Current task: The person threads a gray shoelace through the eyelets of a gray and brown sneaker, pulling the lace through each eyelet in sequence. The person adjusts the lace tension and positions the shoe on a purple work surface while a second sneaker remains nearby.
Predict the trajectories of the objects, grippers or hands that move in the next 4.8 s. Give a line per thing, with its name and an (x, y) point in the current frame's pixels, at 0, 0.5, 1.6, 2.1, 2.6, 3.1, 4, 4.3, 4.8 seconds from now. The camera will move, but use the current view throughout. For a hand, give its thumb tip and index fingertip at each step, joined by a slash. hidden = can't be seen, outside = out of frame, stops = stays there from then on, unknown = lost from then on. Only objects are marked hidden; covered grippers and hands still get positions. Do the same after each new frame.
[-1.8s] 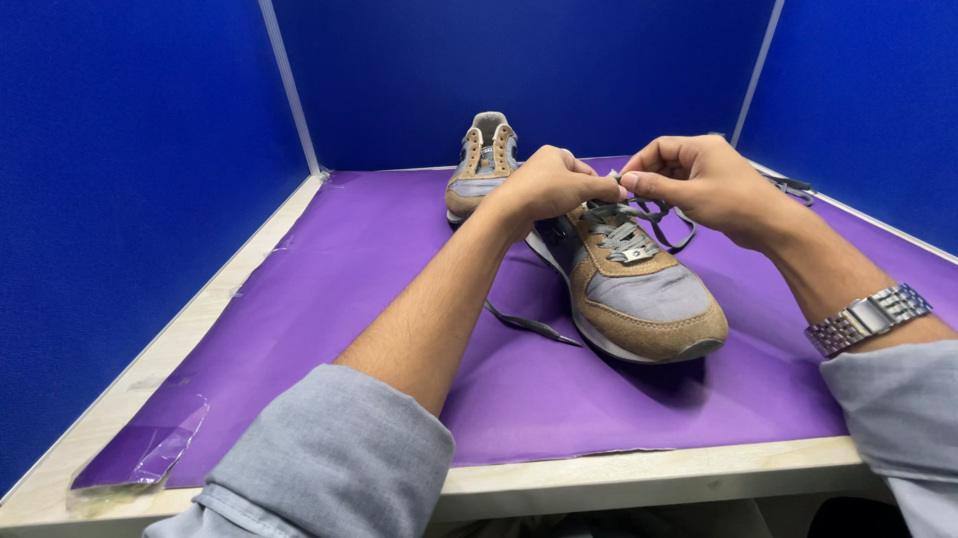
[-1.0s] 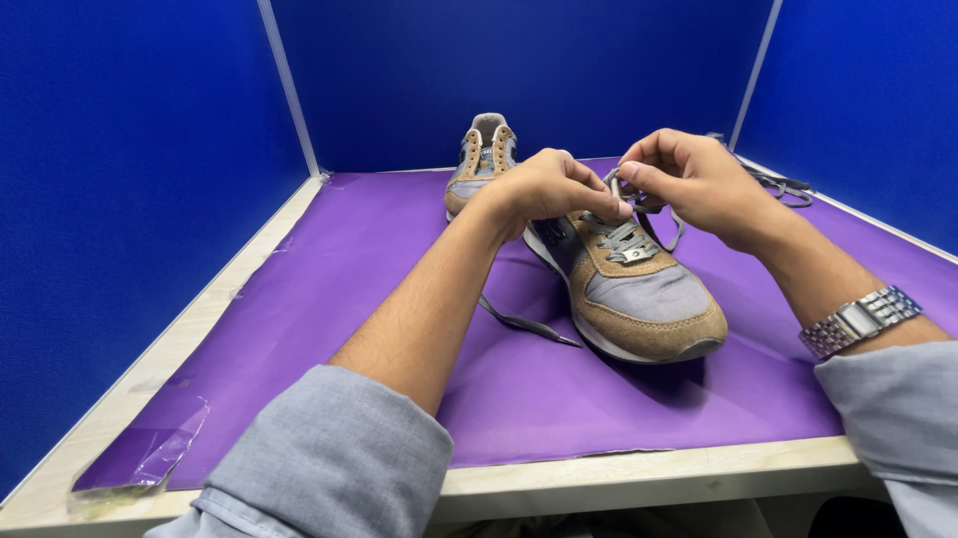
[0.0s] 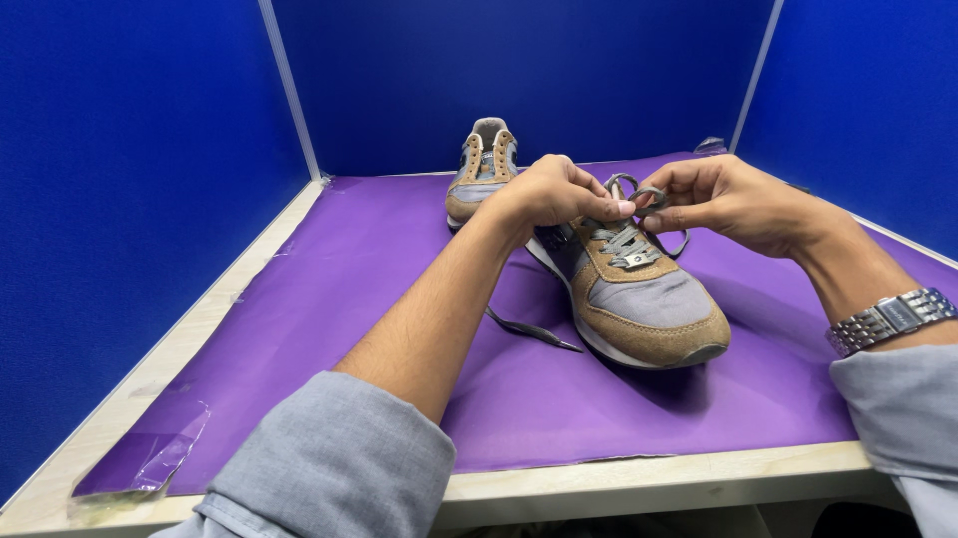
gray shoelace: (636, 218) (634, 219) (632, 224) (633, 222) (633, 223) (637, 227) (649, 197) stops
left hand: (629, 215)/(610, 216) (630, 217)/(609, 214) (620, 215)/(610, 214) (640, 200)/(609, 205) (641, 206)/(613, 206) (643, 206)/(616, 207) (647, 210)/(628, 212) (649, 212)/(627, 213) (653, 216)/(630, 215)
right hand: (655, 220)/(634, 207) (654, 189)/(645, 198) (639, 202)/(632, 210) (641, 197)/(638, 209) (631, 173)/(617, 169) (642, 157)/(643, 162) (729, 116)/(732, 122) (735, 114)/(736, 123) (762, 96)/(761, 107)

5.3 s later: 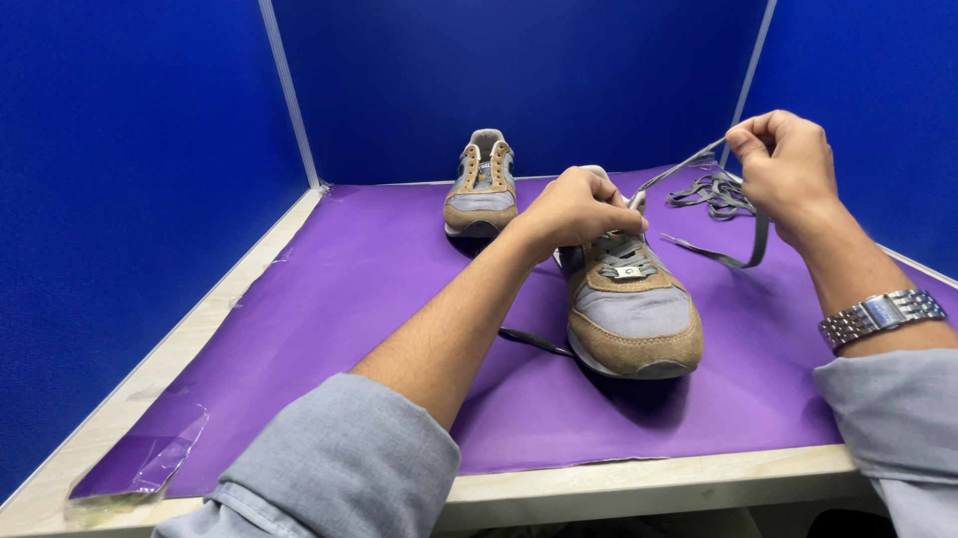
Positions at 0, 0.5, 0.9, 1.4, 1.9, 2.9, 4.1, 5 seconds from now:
gray shoelace: (642, 206) (635, 241) (629, 232) (623, 234) (628, 234) (621, 242) (560, 230) (536, 260)
left hand: (642, 228)/(622, 226) (645, 230)/(617, 229) (624, 209)/(614, 224) (603, 210)/(591, 206) (602, 210)/(596, 209) (592, 184)/(565, 191) (554, 241)/(543, 242) (580, 249)/(573, 248)
right hand: (732, 134)/(735, 143) (638, 182)/(630, 191) (640, 175)/(639, 183) (642, 171)/(639, 181) (645, 164)/(643, 179) (604, 217)/(607, 216) (586, 235)/(596, 238) (592, 237)/(602, 242)

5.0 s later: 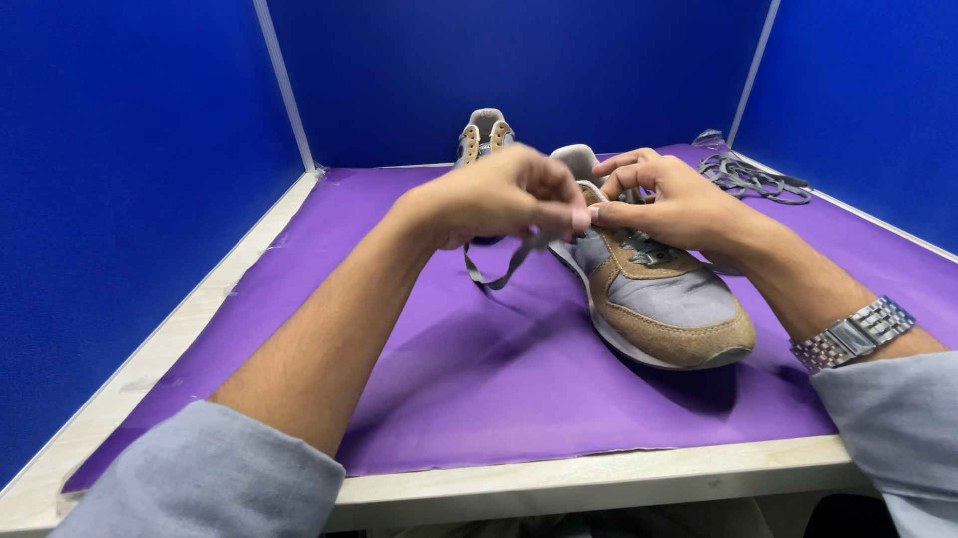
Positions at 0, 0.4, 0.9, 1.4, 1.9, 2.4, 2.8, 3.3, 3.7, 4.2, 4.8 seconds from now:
gray shoelace: (533, 242) (581, 214) (585, 213) (588, 214) (591, 213) (617, 222) (624, 221) (626, 219) (627, 214) (624, 215) (624, 207)
left hand: (579, 230)/(572, 229) (571, 194)/(567, 193) (583, 206)/(572, 208) (583, 212)/(580, 207) (588, 214)/(586, 184) (584, 221)/(581, 190) (586, 220)/(580, 197) stops
right hand: (592, 218)/(604, 223) (592, 219)/(601, 224) (594, 218)/(604, 224) (598, 215)/(603, 219) (600, 215)/(599, 217) (597, 193)/(588, 199) (597, 196)/(589, 208) (602, 174)/(601, 185) (719, 122)/(714, 135) (614, 192)/(610, 192) (674, 148)/(676, 133)

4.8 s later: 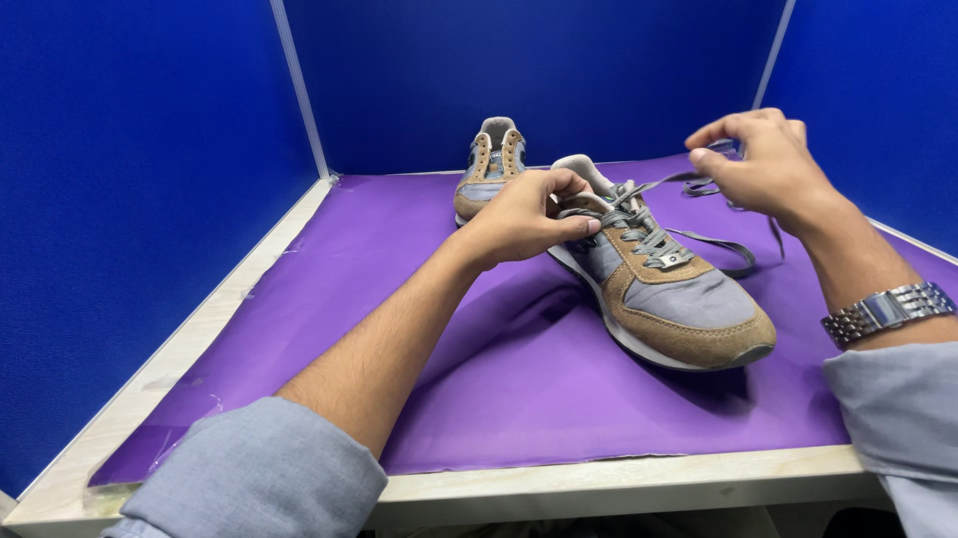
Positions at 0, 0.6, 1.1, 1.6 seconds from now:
right hand: (688, 158)/(690, 144) (653, 162)/(659, 163) (683, 147)/(691, 154) (696, 138)/(701, 147)

